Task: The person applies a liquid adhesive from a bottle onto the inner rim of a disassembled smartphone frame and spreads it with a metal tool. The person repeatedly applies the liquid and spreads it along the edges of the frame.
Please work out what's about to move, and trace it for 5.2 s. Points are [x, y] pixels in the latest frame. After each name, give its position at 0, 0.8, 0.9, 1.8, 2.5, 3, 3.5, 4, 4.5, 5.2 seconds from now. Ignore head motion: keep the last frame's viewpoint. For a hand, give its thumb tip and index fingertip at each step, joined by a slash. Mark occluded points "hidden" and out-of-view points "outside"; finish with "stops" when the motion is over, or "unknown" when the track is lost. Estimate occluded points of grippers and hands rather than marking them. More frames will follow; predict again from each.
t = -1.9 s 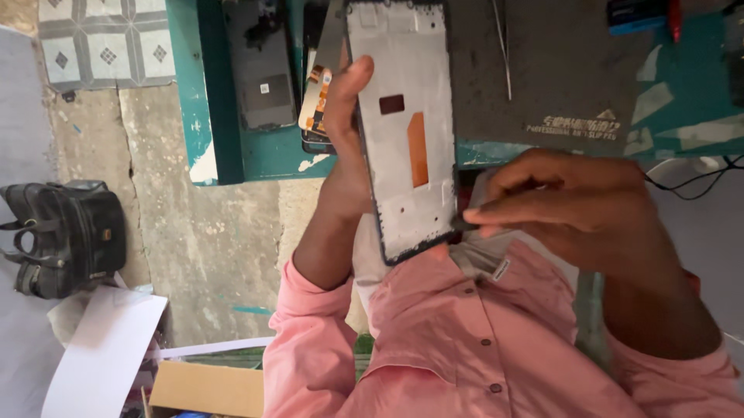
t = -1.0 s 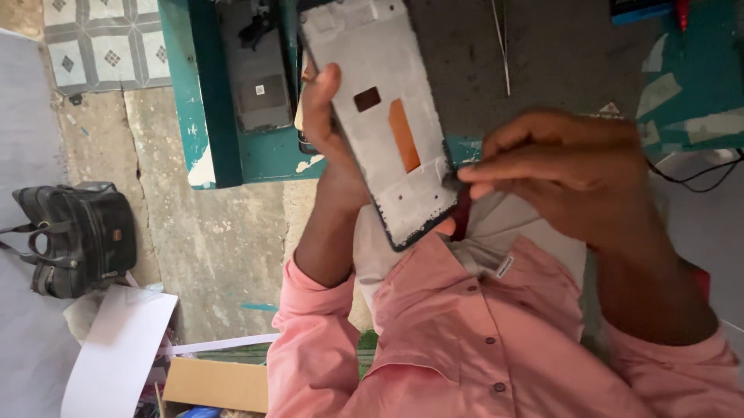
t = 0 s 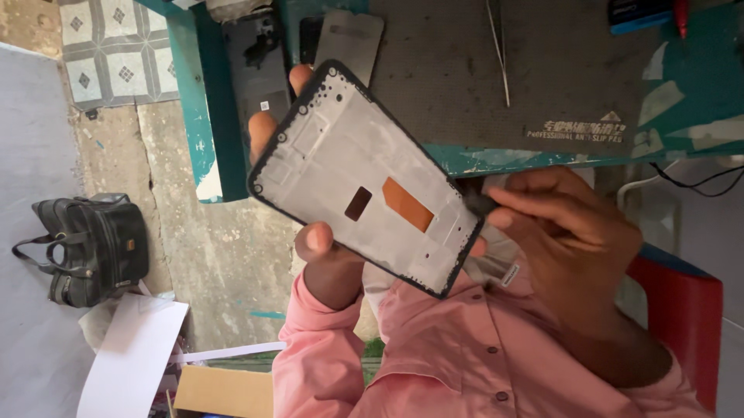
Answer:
smartphone frame with silver inner plate: [366, 180] [398, 166] [402, 169] [447, 198] [429, 194] [440, 189] [404, 107] [400, 110] [394, 122] [378, 133]
green and black brush: [481, 206] [488, 190] [483, 179] hidden [490, 181] [506, 49] outside outside outside outside
left hand: [330, 231]/[269, 120] [366, 199]/[318, 98] [372, 200]/[330, 99] [434, 217]/[382, 134] [386, 186]/[381, 84] [401, 148]/[414, 68] [457, 190]/[364, 51] [459, 182]/[359, 68] [432, 143]/[354, 84] [388, 124]/[333, 101]
right hand: [490, 212]/[501, 187] [496, 200]/[508, 177] [491, 189]/[503, 168] [486, 113]/[489, 87] [509, 185]/[499, 171] [530, 53]/[510, 41] outside outside [506, 39]/[513, 13] [518, 11]/outside

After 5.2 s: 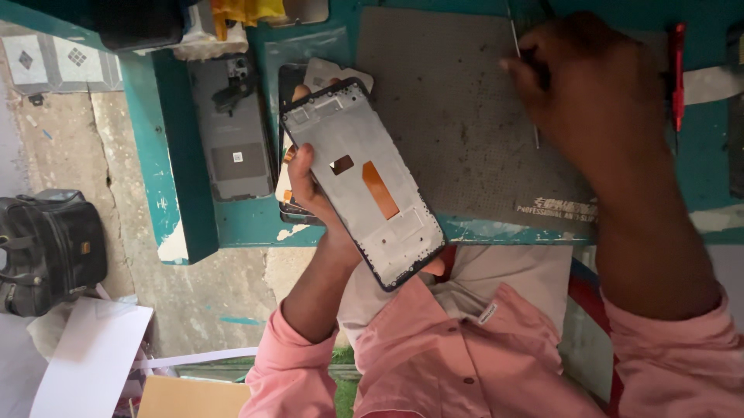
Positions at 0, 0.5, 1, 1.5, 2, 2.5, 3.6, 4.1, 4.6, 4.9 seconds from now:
smartphone frame with silver inner plate: [364, 183] [369, 185] [395, 173] [397, 162] [395, 160] [399, 161] [420, 288] [425, 294] stops
green and black brush: [546, 14] [572, 55] stops
dark bottle with white label: outside outside outside [569, 7] outside [584, 34] outside outside outside outside
left hand: [375, 172]/[317, 151] [346, 163]/[331, 129] [359, 137]/[398, 116] [374, 122]/[383, 75] [457, 237]/[345, 89] [398, 194]/[378, 76] [384, 219]/[424, 154] [392, 229]/[432, 161] stops
right hand: [516, 69]/[540, 59] outside [554, 12]/outside [483, 36]/outside [469, 52]/outside [483, 67]/outside [596, 102]/[573, 106] [600, 106]/[566, 114] [587, 111]/[561, 121] [593, 113]/[562, 129]

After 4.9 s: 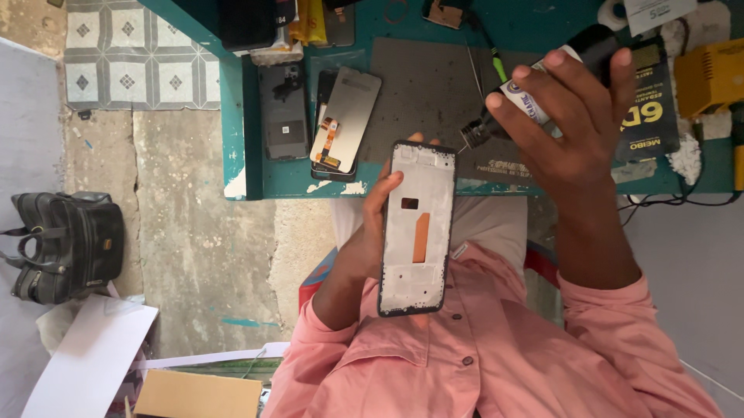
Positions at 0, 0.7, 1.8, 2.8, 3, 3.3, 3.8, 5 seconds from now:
smartphone frame with silver inner plate: [417, 229] [417, 226] [416, 225] [412, 214] [412, 213] [410, 210] [409, 202] [402, 185]
dark bottle with white label: [544, 84] [546, 86] [537, 108] [532, 124] [532, 127] [530, 134] [528, 139] [526, 154]
left hand: [394, 174]/[421, 139] [441, 241]/[401, 176] [387, 170]/[415, 134] [437, 212]/[388, 162] [379, 163]/[407, 129] [376, 158]/[405, 122] [376, 150]/[416, 127] [364, 133]/[399, 106]
right hand: [510, 94]/[490, 99] [502, 102]/[488, 105] [493, 125]/[481, 129] [487, 137]/[473, 145] [488, 139]/[470, 148] [486, 146]/[468, 156] [488, 149]/[468, 162] [486, 167]/[468, 179]

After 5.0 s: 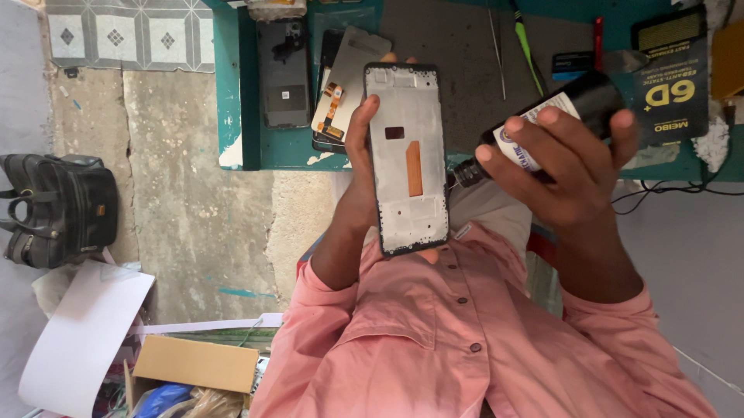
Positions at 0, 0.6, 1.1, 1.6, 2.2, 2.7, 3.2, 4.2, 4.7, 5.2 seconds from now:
smartphone frame with silver inner plate: [407, 159] [406, 154] [402, 148] [395, 141] [390, 135] [402, 113] [414, 92] [416, 104] [416, 96] [411, 92]
dark bottle with white label: [544, 129] [543, 131] [538, 139] [535, 146] [540, 144] outside outside hidden hidden hidden
metal tweezers: [498, 52] [498, 52] [498, 52] [498, 52] [498, 52] [498, 52] [498, 52] [557, 113] [538, 133] [505, 184]
left hand: [370, 101]/[408, 73] [374, 108]/[389, 74] [414, 132]/[370, 91] [408, 134]/[360, 92] [412, 143]/[350, 85] [442, 182]/[372, 60] [451, 163]/[397, 25] [445, 172]/[393, 54] [447, 161]/[400, 47] [440, 158]/[402, 51]
right hand: [500, 143]/[480, 154] [494, 150]/[476, 157] [495, 157]/[476, 164] [493, 162]/[472, 171] [499, 161]/[483, 165] outside outside [518, 102]/[529, 95] [509, 121]/[510, 105] [484, 173]/[482, 159]

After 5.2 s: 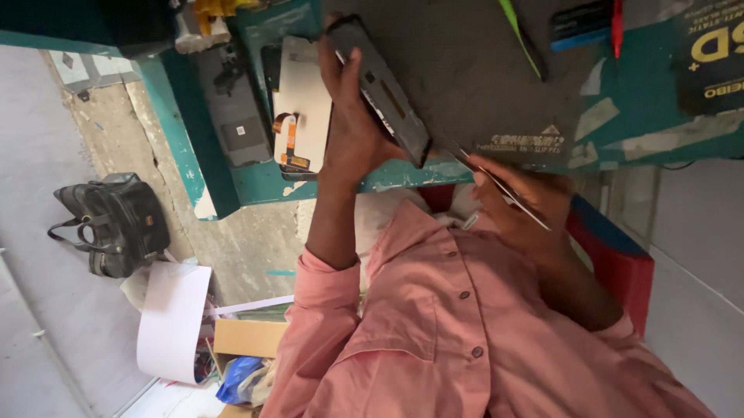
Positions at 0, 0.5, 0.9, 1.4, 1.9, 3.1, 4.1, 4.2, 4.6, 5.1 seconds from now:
smartphone frame with silver inner plate: [379, 91] [378, 93] [379, 93] [378, 91] [381, 86] [391, 81] stops
metal tweezers: [502, 188] [486, 185] [487, 183] [485, 180] [479, 174] [479, 172] [457, 121] [471, 161] [424, 65] [422, 69]
left hand: [431, 152]/[352, 52] [438, 148]/[344, 51] [439, 150]/[349, 58] [436, 154]/[344, 50] [436, 150]/[347, 32] [444, 148]/[360, 16] [435, 125]/[364, 20] [435, 135]/[363, 20] [439, 140]/[362, 21] [443, 150]/[361, 20]
right hand: [479, 173]/[476, 155] [465, 172]/[465, 151] [464, 172]/[464, 152] [463, 168]/[461, 149] [451, 160]/[450, 140] [458, 158]/[453, 138] [429, 115]/[418, 90] [448, 145]/[445, 127] [400, 63]/[393, 41] [397, 62]/[392, 39]

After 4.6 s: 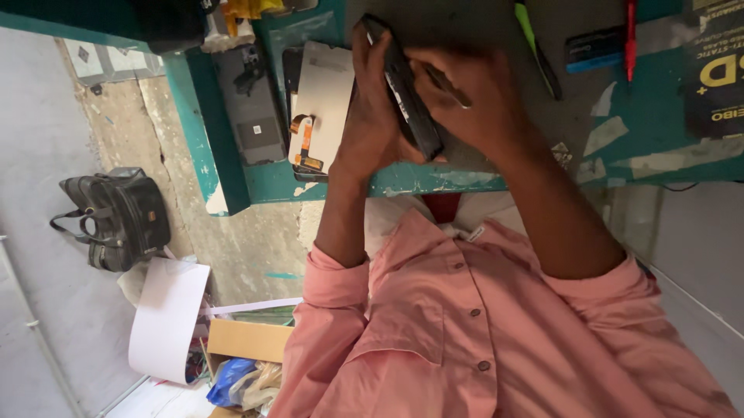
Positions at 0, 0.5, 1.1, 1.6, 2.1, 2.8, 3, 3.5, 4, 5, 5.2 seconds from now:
metal tweezers: [437, 77] [436, 80] [461, 143] [461, 147] [464, 111] [537, 192] [533, 198] [543, 206] [556, 215] [519, 191] [497, 192]
left hand: [447, 150]/[379, 31] [451, 159]/[379, 31] [445, 132]/[381, 25] [446, 133]/[379, 23] [453, 156]/[382, 22] [455, 155]/[378, 35] [449, 157]/[377, 39] [442, 158]/[373, 39] stops
right hand: [414, 73]/[409, 51] [412, 72]/[408, 49] [448, 137]/[443, 104] [448, 145]/[450, 126] [453, 114]/[450, 93] [539, 193]/[536, 179] [538, 205]/[537, 189] [551, 209]/[546, 197] [563, 218]/[560, 208] [510, 193]/[506, 170] [481, 189]/[485, 168]

